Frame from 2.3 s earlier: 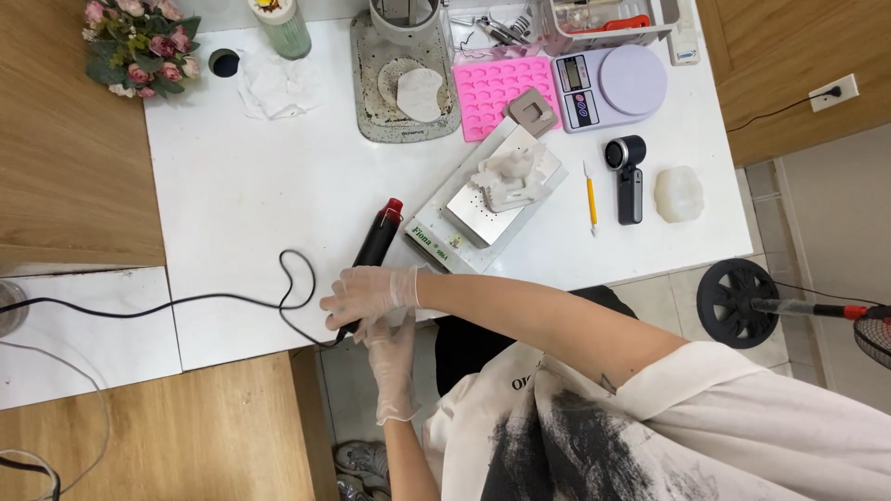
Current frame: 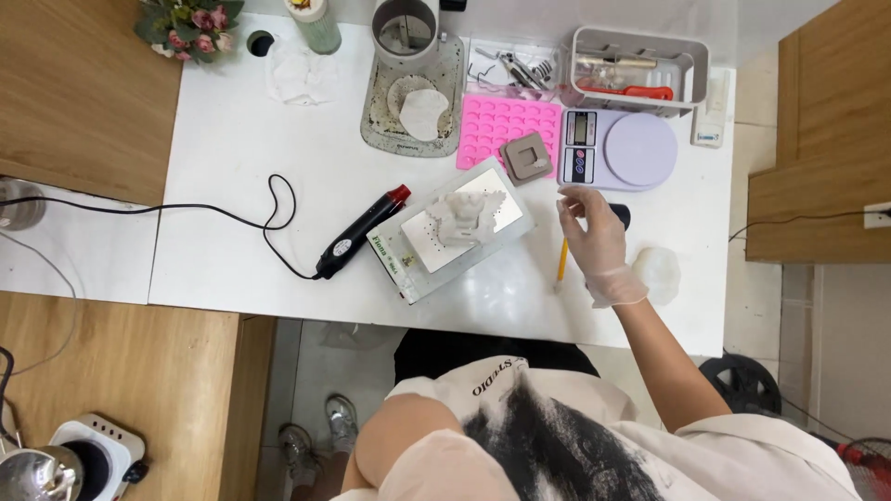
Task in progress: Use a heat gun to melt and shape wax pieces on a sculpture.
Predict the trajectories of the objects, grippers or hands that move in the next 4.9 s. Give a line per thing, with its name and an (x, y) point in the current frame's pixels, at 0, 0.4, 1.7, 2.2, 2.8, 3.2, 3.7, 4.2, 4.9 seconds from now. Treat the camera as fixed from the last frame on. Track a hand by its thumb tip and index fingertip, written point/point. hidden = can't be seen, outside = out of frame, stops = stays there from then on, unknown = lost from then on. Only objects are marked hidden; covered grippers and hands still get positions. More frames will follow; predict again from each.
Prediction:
small translucent white wax piece: hidden hidden (547, 174) (522, 257) (486, 238) (487, 222) (486, 194) (474, 205) (470, 206)
right hand: (559, 210)/(565, 194) (536, 192)/(532, 170) (548, 184)/(553, 180) (529, 261)/(525, 258) (503, 236)/(498, 235) (500, 227)/(493, 226) (492, 197)/(489, 197) (477, 205)/(477, 202) (474, 210)/(471, 208)

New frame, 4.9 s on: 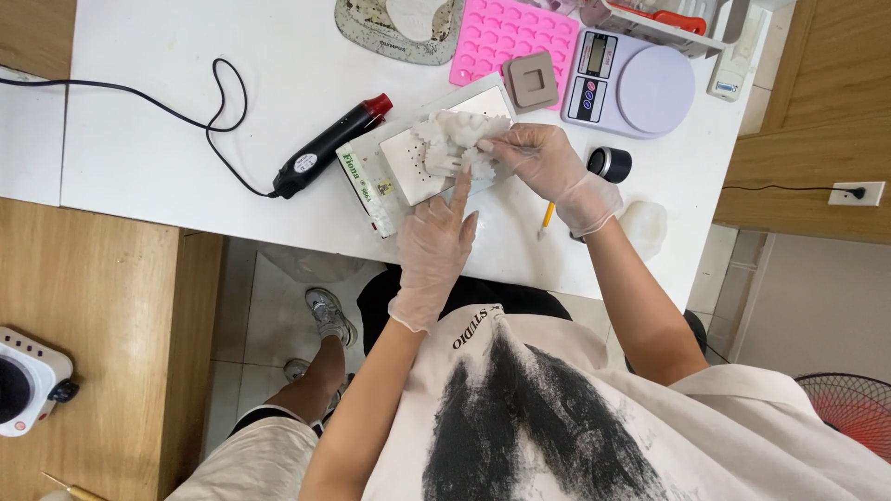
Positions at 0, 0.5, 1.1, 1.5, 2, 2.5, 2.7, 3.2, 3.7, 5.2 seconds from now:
small translucent white wax piece: (483, 145) (524, 120) (503, 143) (488, 147) (477, 151) (475, 151) (476, 148) (477, 146) (529, 121) hidden
left hand: (473, 215)/(461, 163) (468, 215)/(459, 165) (469, 215)/(459, 161) (469, 215)/(456, 160) (467, 214)/(455, 160) (466, 213)/(455, 160) (465, 212)/(456, 161) (466, 215)/(458, 162) (465, 211)/(460, 159) (347, 194)/(298, 151)
right hand: (487, 151)/(482, 148) (523, 122)/(507, 131) (504, 141)/(490, 139) (492, 147)/(481, 142) (484, 154)/(479, 140) (483, 154)/(477, 142) (481, 149)/(480, 143) (482, 148)/(483, 143) (526, 129)/(528, 123) (524, 145)/(524, 138)

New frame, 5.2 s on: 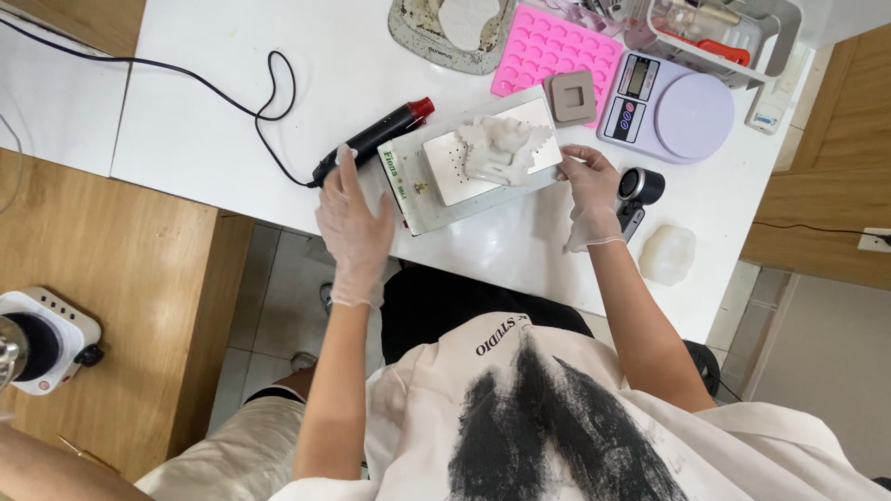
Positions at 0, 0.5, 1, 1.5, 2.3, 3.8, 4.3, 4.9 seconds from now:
black heat gun with red nozzle: (370, 141) (361, 115) (491, 174) (458, 242) (493, 175) (498, 169) (493, 174) (491, 175)
left hand: (387, 192)/(348, 147) (363, 140)/(344, 121) (416, 189)/(411, 119) (411, 304)/(357, 232) (506, 204)/(471, 181) (506, 201)/(481, 170) stops
right hand: (562, 160)/(563, 153) (612, 156)/(617, 154) (449, 208)/(450, 188) (481, 245)/(486, 204) (534, 191)/(535, 190) stops

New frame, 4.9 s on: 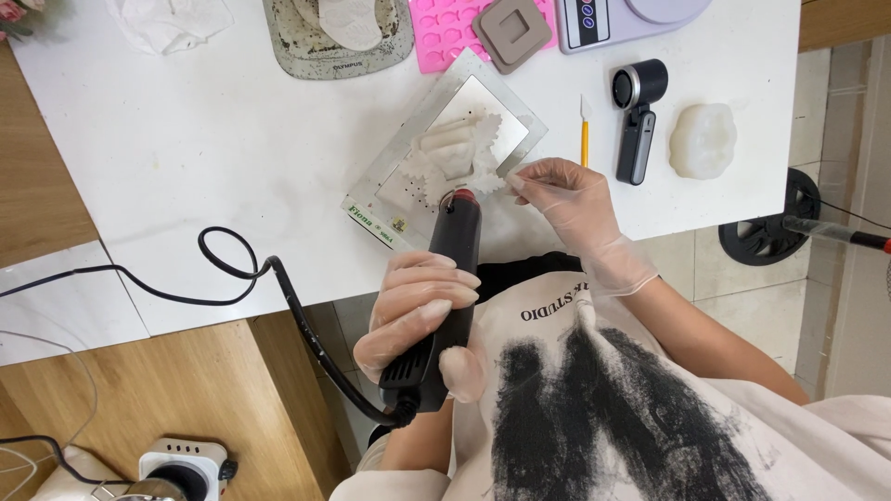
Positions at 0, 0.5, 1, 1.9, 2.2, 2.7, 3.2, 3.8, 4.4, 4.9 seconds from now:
black heat gun with red nozzle: (441, 288) (310, 346) (260, 245) (246, 221) (251, 224) (251, 224) (251, 224) (251, 224) (251, 224) (260, 217)
small translucent white wax piece: (508, 180) (558, 152) hidden hidden hidden hidden hidden hidden (581, 174) (521, 253)
left hand: (462, 362)/(431, 308) (323, 372)/(277, 339) (269, 186)/(234, 201) (298, 185)/(237, 173) (338, 249)/(281, 251) (361, 296)/(328, 313) (398, 294)/(364, 308) (382, 275)/(348, 279) (272, 223)/(215, 207) (277, 219)/(242, 203)
right hand: (516, 181)/(515, 182) (561, 156)/(558, 152) (604, 167)/(605, 158) (636, 198)/(636, 192) (693, 135)/(690, 130) (687, 55)/(683, 45) (513, 135)/(520, 111) (513, 123)/(525, 114) (582, 176)/(583, 176) (523, 257)/(527, 253)

